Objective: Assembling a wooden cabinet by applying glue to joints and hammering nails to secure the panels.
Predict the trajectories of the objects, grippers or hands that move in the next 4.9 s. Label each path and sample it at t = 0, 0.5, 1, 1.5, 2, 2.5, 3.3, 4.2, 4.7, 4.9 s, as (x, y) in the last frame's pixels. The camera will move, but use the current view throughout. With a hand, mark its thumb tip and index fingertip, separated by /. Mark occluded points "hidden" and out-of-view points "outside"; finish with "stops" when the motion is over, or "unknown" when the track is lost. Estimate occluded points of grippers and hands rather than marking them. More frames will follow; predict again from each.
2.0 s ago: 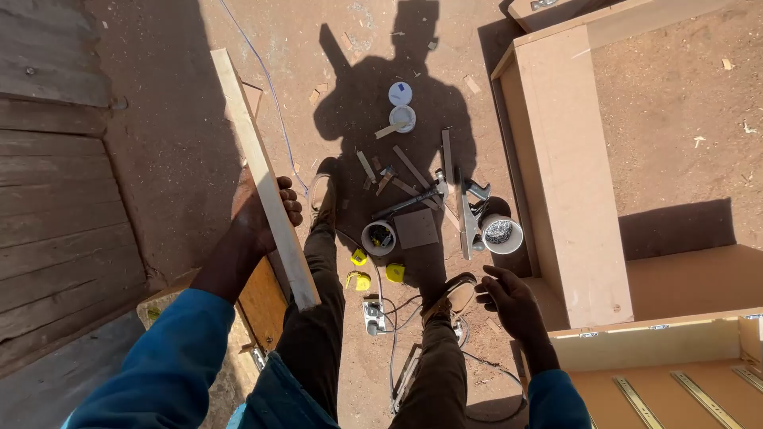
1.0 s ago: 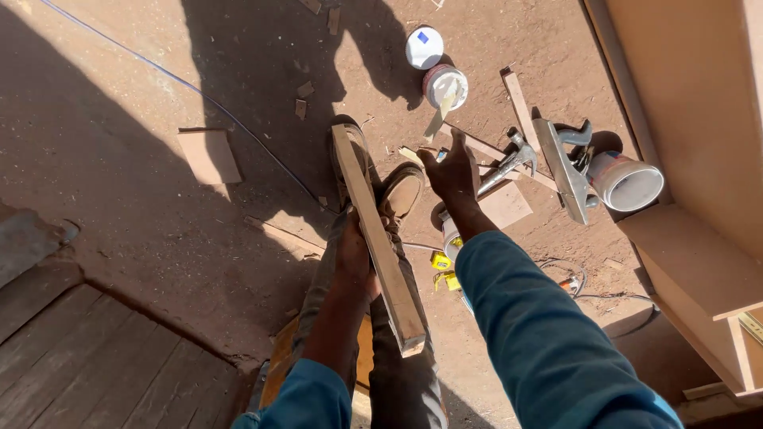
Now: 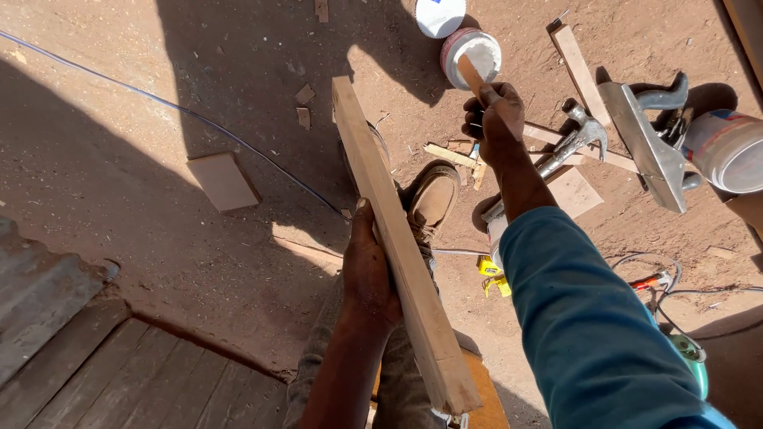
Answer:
wooden plank: (399, 242) (384, 244) (372, 237) (376, 230) (386, 232) (385, 234) (377, 234) (293, 213) (380, 215) (386, 229)
thin wooden glue spreader stick: (473, 77) (481, 106) (494, 74) (472, 77) (471, 96) (488, 94) (471, 80) (454, 103) (471, 226) (425, 231)
left hand: (374, 193)/(401, 212) (360, 202)/(388, 219) (342, 199)/(388, 211) (345, 189)/(389, 201) (356, 189)/(400, 201) (352, 191)/(398, 203) (340, 192)/(394, 200) (317, 223)/(346, 215) (365, 224)/(377, 228) (382, 239)/(378, 223)
right hand: (483, 87)/(481, 90) (488, 120)/(487, 117) (502, 81)/(503, 81) (480, 88)/(477, 81) (477, 127)/(480, 123) (497, 102)/(500, 99) (479, 96)/(483, 99) (463, 142)/(461, 123) (576, 304)/(544, 235) (541, 295)/(508, 235)

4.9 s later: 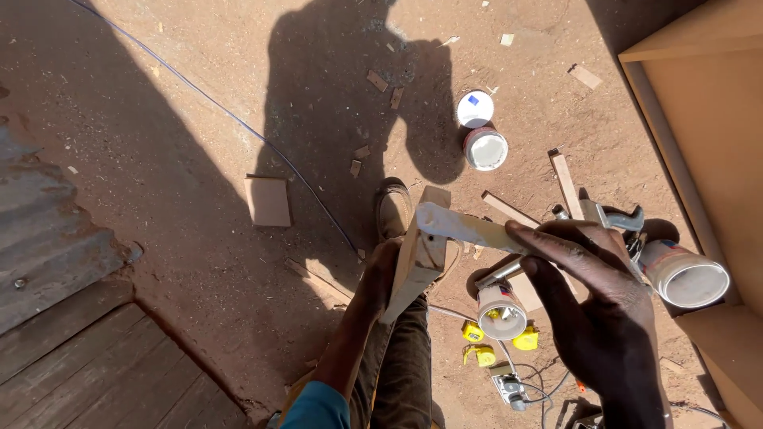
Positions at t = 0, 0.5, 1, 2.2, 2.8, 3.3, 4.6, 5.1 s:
wooden plank: (415, 253) (418, 264) (419, 263) (423, 264) (426, 261) (358, 236) (363, 259) (340, 258)
thin wooden glue spreader stick: (471, 230) (486, 268) (488, 242) (481, 270) (482, 181) (507, 170) (466, 184) (467, 237)
left hand: (410, 260)/(411, 247) (401, 251)/(401, 269) (401, 252)/(401, 266) (405, 252)/(404, 266) (407, 253)/(416, 265) (342, 221)/(374, 227) (331, 229)/(354, 230) (317, 236)/(336, 233)
right hand: (529, 259)/(519, 226) (567, 289)/(545, 262) (554, 270)/(542, 241) (555, 303)/(538, 280) (529, 208)/(518, 191) (511, 177)/(507, 178) (467, 203)/(469, 201) (473, 263)/(469, 250)

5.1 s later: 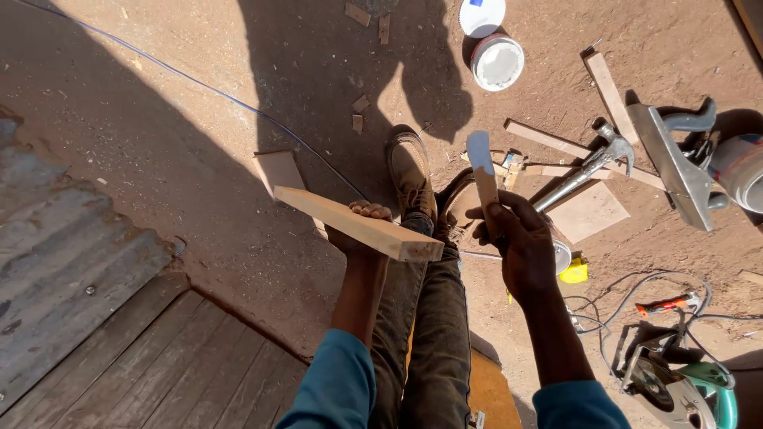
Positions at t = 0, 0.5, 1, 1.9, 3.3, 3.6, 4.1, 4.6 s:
wooden plank: (353, 223) (340, 163) (356, 156) (366, 134) (319, 82) (321, 108) (434, 88) (495, 158)
thin wooden glue spreader stick: (484, 179) (481, 237) (496, 230) (532, 185) (514, 124) (498, 75) (498, 86) (498, 86)
left hand: (324, 204)/(343, 198) (331, 159)/(340, 140) (349, 145)/(358, 138) (351, 120)/(370, 112) (312, 83)/(350, 67) (312, 102)/(343, 96) (419, 112)/(465, 130) (483, 163)/(513, 188)
right hand: (493, 208)/(488, 194) (468, 299)/(478, 256) (491, 289)/(502, 257) (524, 231)/(544, 204) (526, 143)/(519, 137) (502, 81)/(515, 83) (538, 260)/(532, 255) (471, 310)/(470, 311)

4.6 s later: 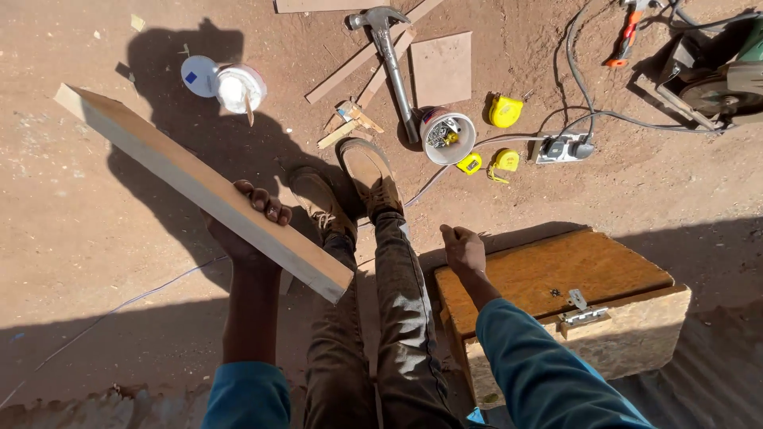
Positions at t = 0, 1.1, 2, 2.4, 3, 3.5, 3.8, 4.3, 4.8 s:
wooden plank: (205, 191) (267, 237) (269, 213) (277, 218) (267, 221) (269, 224) (274, 218) (279, 215) (287, 211)
small metal nails: hidden hidden (466, 172) (460, 165) (453, 157) (447, 150) (445, 152) (446, 148) (461, 144)
left hand: (212, 197)/(248, 186) (256, 212)/(269, 206) (272, 206)/(288, 197) (273, 208)/(292, 198) (256, 210)/(278, 197) (262, 210)/(281, 200) (268, 205)/(284, 195) (273, 198)/(287, 191) (279, 208)/(296, 187)
right hand: (446, 240)/(450, 240) (440, 140)/(443, 138) (468, 179)/(462, 167) (455, 148)/(452, 147) (440, 141)/(442, 141) (448, 139)/(450, 148) (443, 141)/(444, 148) (452, 139)/(451, 144) (468, 135)/(469, 147)

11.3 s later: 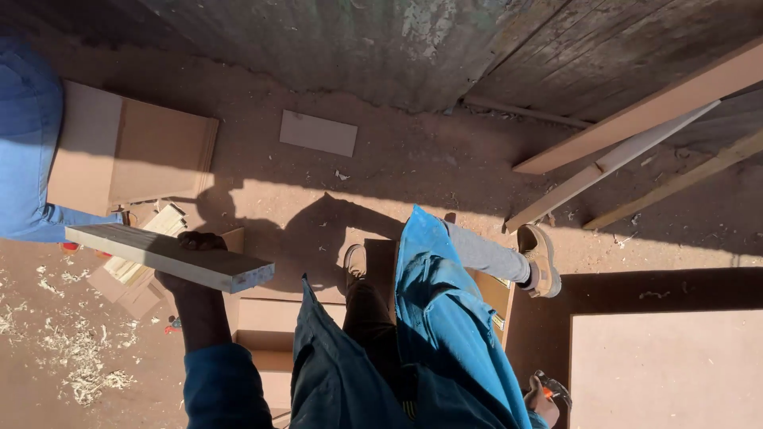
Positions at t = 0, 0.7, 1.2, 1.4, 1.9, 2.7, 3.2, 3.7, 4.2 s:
wooden plank: (169, 255) (388, 322) (410, 230) (444, 230) (456, 206) (497, 293) (573, 357) (546, 331) (513, 360)
claw hammer with orange and black handle: hidden (576, 74) (546, 117) (524, 130) (506, 186) (537, 281) (542, 354) (531, 320) (535, 254)
left hand: (164, 247)/(183, 239) (375, 280)/(387, 271) (399, 228)/(412, 217) (421, 240)/(443, 221) (464, 220)/(463, 226) (555, 306)/(538, 313) (590, 386)/(587, 383) (541, 345)/(526, 341) (507, 341)/(493, 340)

